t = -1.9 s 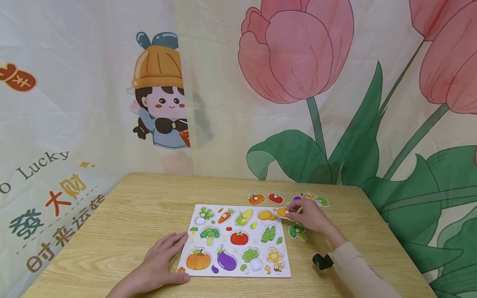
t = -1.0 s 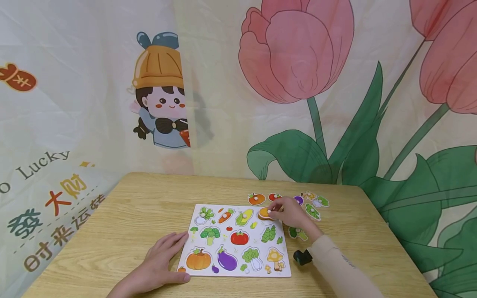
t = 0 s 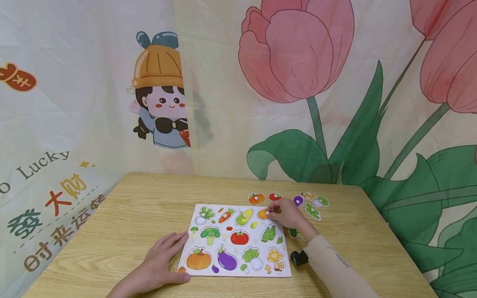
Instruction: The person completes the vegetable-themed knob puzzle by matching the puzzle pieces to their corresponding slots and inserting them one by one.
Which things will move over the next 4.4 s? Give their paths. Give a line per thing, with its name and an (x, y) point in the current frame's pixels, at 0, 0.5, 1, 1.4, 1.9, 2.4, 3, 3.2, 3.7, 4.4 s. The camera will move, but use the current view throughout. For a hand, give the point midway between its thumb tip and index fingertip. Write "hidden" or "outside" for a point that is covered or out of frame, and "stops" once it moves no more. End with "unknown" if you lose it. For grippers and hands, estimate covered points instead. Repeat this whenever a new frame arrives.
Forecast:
right hand: (254, 212) (254, 212) (254, 212) (254, 212) (254, 212) (255, 214) (261, 215) (266, 216) (280, 222) (284, 226)

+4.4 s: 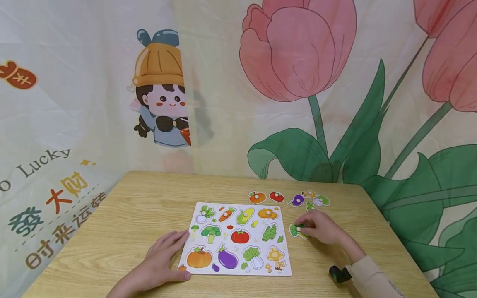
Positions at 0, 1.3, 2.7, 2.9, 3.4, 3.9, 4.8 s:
green broccoli puzzle piece: (298, 230) (293, 231) (248, 233) (243, 232) (230, 231) (221, 230) (212, 231)
right hand: (284, 225) (281, 227) (236, 231) (231, 230) (220, 229) (212, 227) (203, 227)

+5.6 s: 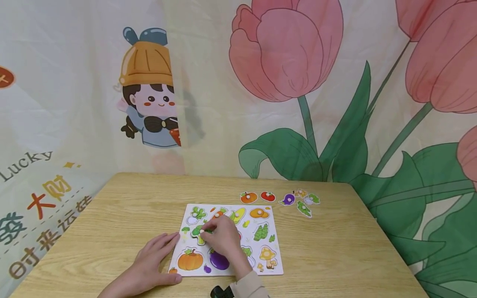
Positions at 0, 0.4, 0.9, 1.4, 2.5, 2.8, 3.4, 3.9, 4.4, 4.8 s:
right hand: (192, 230) (191, 231) (191, 230) (190, 230) (191, 229) (194, 225) (210, 216) (234, 203) (254, 194) (256, 193)

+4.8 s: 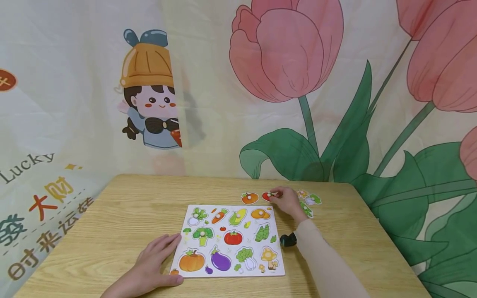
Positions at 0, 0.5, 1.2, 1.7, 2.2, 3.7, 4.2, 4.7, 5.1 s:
red tomato puzzle piece: (269, 196) (269, 196) (269, 197) (263, 201) (252, 216) (232, 237) stops
right hand: (257, 194) (256, 194) (256, 194) (251, 198) (239, 213) (221, 234) stops

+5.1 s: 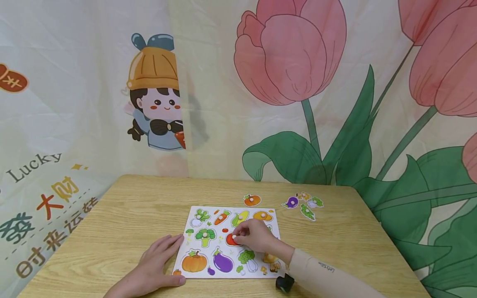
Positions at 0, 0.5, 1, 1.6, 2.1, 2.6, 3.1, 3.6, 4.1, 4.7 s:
right hand: (222, 236) (222, 236) (223, 234) (238, 216) (259, 205) (277, 203) (288, 203) (296, 201) (297, 203) (293, 207)

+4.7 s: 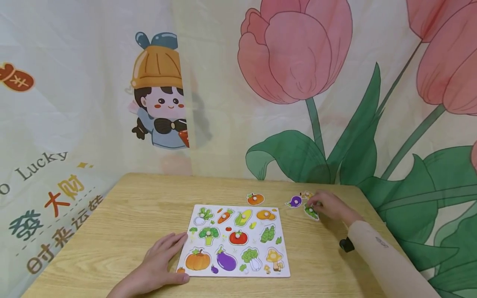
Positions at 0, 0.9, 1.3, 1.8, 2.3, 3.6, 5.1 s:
green pea pod puzzle piece: (312, 212) (311, 213) (305, 214) (293, 227) (279, 234) (269, 234) (268, 233)
right hand: (297, 206) (296, 209) (293, 212) (280, 224) (268, 232) (258, 231) (255, 228)

